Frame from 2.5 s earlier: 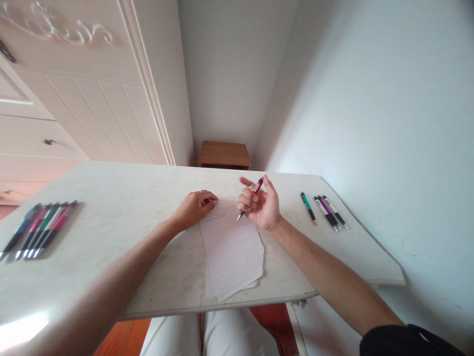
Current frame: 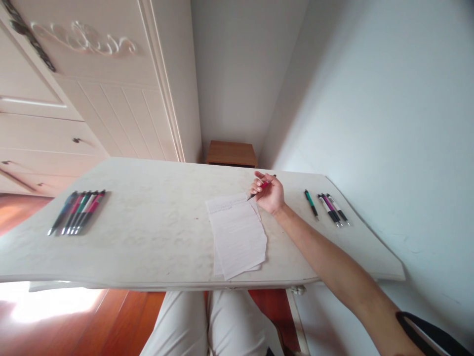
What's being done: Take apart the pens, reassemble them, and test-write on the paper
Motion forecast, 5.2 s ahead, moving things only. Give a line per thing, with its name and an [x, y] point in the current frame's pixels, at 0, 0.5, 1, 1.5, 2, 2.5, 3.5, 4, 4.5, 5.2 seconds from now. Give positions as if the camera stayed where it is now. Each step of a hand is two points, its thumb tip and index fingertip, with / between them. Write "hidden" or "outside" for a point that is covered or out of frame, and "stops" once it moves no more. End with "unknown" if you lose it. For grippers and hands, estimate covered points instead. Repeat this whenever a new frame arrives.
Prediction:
pink pen with black grip: [262, 188] [263, 186] [261, 186] [254, 183] [256, 183] [252, 190] [251, 195] [251, 197] [252, 194] [253, 193]
right hand: [263, 175]/[259, 173] [265, 173]/[261, 172] [267, 171]/[260, 172] [260, 169]/[251, 181] [247, 182]/[251, 185] [237, 193]/[237, 193] [236, 201]/[236, 201] [236, 202]/[235, 202] [237, 200]/[237, 201] [238, 199]/[238, 200]

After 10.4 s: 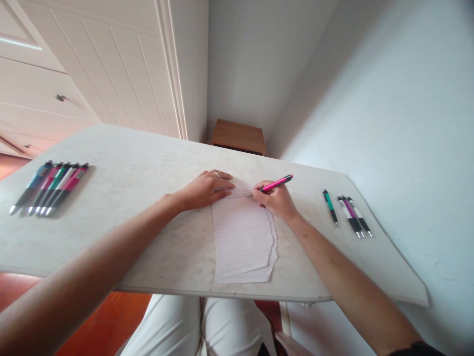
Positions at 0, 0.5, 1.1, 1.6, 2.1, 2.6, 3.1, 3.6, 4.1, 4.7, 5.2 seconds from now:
pink pen with black grip: [271, 186] [272, 184] [278, 181] [282, 176] [270, 179] [269, 185] [276, 183] [265, 202] [263, 205] [274, 190] [282, 190]
right hand: [254, 193]/[253, 194] [255, 191]/[255, 193] [258, 186]/[258, 190] [271, 171]/[262, 178] [259, 183]/[261, 169] [261, 190]/[257, 171] [290, 161]/[265, 171] [262, 176]/[253, 197] [259, 178]/[248, 202] [267, 175]/[255, 177] [268, 181]/[268, 182]

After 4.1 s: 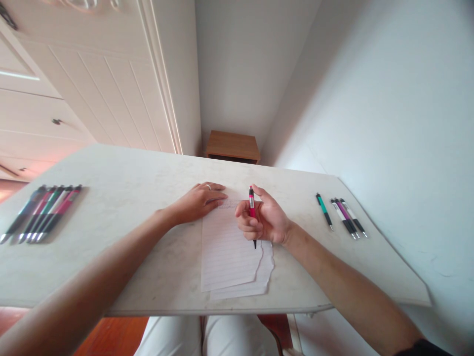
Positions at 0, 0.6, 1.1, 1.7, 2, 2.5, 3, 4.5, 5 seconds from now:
pink pen with black grip: [253, 216] [263, 199] [273, 197] [296, 206] [315, 211] [327, 211] [334, 215] [337, 222] [337, 222]
pink pen with black grip: [61, 212] [61, 212] [61, 212] [61, 212] [61, 212] [61, 212] [61, 212] [61, 212] [49, 217]
left hand: [223, 201]/[228, 199] [224, 201]/[228, 198] [224, 201]/[226, 197] [223, 201]/[227, 197] [224, 201]/[227, 197] [224, 202]/[226, 197] [222, 200]/[227, 197] [78, 207]/[76, 197] [64, 213]/[75, 215]
right hand: [249, 188]/[239, 213] [257, 184]/[246, 186] [260, 189]/[261, 190] [288, 195]/[287, 196] [307, 200]/[309, 202] [319, 200]/[321, 199] [328, 205]/[330, 207] [241, 198]/[238, 197] [242, 199]/[238, 197]

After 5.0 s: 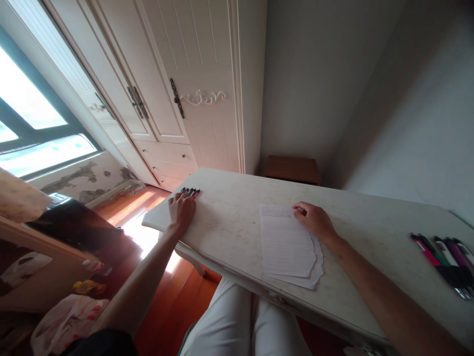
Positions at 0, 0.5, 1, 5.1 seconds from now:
pink pen with black grip: [193, 199] [212, 204] [291, 201] hidden
left hand: [194, 199]/[196, 202] [214, 204]/[217, 204] [284, 205]/[285, 207] unknown
right hand: [296, 210]/[292, 209] [296, 211]/[292, 210] [300, 205]/[297, 209] [287, 217]/[277, 216]

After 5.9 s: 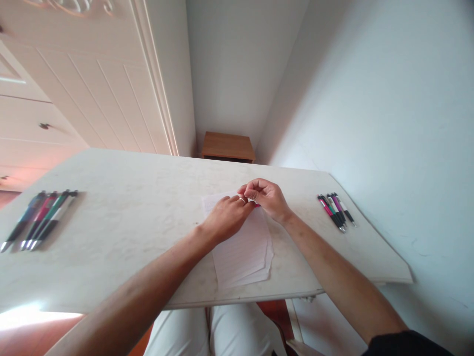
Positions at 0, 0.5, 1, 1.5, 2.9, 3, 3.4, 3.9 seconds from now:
pink pen with black grip: [251, 202] [244, 189] [240, 196] [230, 185] [240, 178] [239, 179] [239, 182] [235, 181]
left hand: [245, 210]/[248, 209] [239, 192]/[242, 189] [243, 190]/[241, 193] [237, 186]/[229, 180] [228, 175]/[222, 181] [227, 176]/[220, 185] [226, 177]/[219, 192] [223, 170]/[207, 188]
right hand: [244, 192]/[247, 194] [262, 172]/[256, 179] [250, 183]/[253, 178] [245, 187]/[237, 193] [260, 173]/[263, 189] [259, 173]/[263, 190] [260, 174]/[262, 190] [258, 177]/[259, 192]

